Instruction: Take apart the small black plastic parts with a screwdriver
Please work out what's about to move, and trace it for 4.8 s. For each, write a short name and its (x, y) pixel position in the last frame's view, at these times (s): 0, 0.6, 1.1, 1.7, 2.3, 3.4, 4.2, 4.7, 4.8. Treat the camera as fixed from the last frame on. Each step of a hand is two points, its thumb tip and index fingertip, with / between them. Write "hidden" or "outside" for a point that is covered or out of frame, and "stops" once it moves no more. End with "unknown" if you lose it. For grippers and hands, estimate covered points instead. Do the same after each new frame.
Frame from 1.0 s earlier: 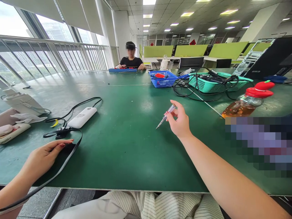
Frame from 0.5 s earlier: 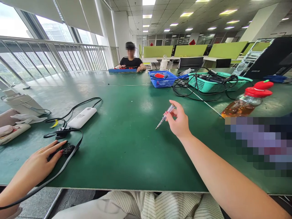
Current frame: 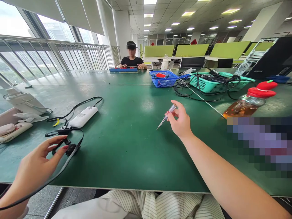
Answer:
clear-handled tester screwdriver: (167, 116) (167, 116) (167, 115) (167, 116) (161, 116) (157, 117) (160, 116) (163, 114) (163, 114)
small black plastic housing: (70, 148) (72, 147) (73, 146) (141, 150) (152, 126) (153, 127) (152, 125) stops
left hand: (68, 144)/(66, 138) (78, 143)/(76, 141) (80, 142)/(76, 140) (139, 149)/(146, 147) (153, 128)/(157, 120) (156, 132)/(156, 119) (155, 131)/(156, 121) (155, 129)/(155, 124) (154, 129)/(155, 124)
right hand: (167, 113)/(170, 102) (168, 113)/(170, 102) (168, 112)/(170, 102) (168, 112)/(170, 101) (161, 117)/(156, 106) (157, 121)/(151, 108) (160, 118)/(157, 105) (162, 116)/(166, 105) (162, 116)/(166, 105)

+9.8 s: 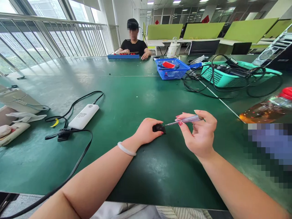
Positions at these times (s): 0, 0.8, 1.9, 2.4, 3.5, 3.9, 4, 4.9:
clear-handled tester screwdriver: (185, 120) (181, 117) (178, 117) (179, 114) (181, 116) (183, 115) stops
right hand: (180, 123)/(189, 113) (177, 121)/(187, 112) (175, 121)/(179, 112) (177, 116)/(185, 104) (183, 118)/(187, 107) (184, 115)/(190, 100) (184, 115)/(191, 100) (185, 111)/(190, 101)

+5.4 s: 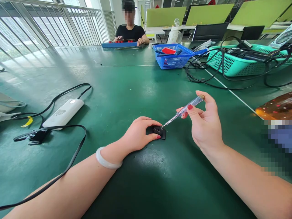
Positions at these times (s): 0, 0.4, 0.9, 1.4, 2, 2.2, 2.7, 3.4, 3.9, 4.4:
clear-handled tester screwdriver: (184, 110) (180, 112) (184, 112) (184, 112) (185, 115) (186, 115) (189, 115) (191, 129) (193, 132) (195, 128)
right hand: (188, 105)/(195, 93) (184, 105)/(190, 97) (189, 107)/(194, 97) (189, 106)/(195, 97) (189, 106)/(193, 104) (192, 106)/(196, 105) (195, 104)/(198, 106) (187, 118)/(185, 130) (196, 123)/(183, 137) (193, 116)/(184, 131)

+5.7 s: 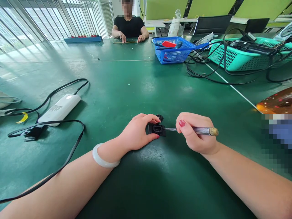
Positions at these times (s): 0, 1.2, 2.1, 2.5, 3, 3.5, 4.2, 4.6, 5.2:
clear-handled tester screwdriver: (192, 130) (194, 128) (191, 119) (192, 122) (191, 134) (182, 146) (189, 120) (188, 118) (188, 111)
left hand: (158, 136)/(160, 123) (158, 135)/(162, 125) (158, 135)/(162, 125) (158, 135)/(161, 125) (158, 136)/(161, 124) (158, 136)/(162, 123) (158, 137)/(162, 124) (159, 134)/(163, 123) (141, 121)/(147, 117)
right hand: (180, 120)/(184, 136) (189, 118)/(184, 135) (184, 105)/(183, 119) (182, 107)/(183, 124) (177, 124)/(183, 139) (165, 140)/(172, 147) (186, 105)/(187, 121) (185, 101)/(185, 118) (189, 96)/(185, 112)

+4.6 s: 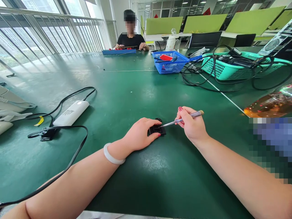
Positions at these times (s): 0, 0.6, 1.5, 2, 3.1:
clear-handled tester screwdriver: (182, 120) (182, 115) (187, 113) (185, 113) (183, 116)
small black plastic housing: (157, 131) (156, 131) (161, 126) hidden (51, 155)
left hand: (159, 134)/(162, 125) (143, 124)/(148, 120) (159, 129)/(165, 120) (165, 135)/(170, 133) (38, 155)/(49, 145)
right hand: (178, 107)/(180, 121) (182, 103)/(180, 116) (193, 97)/(187, 113) (189, 100)/(183, 114) (186, 102)/(181, 117)

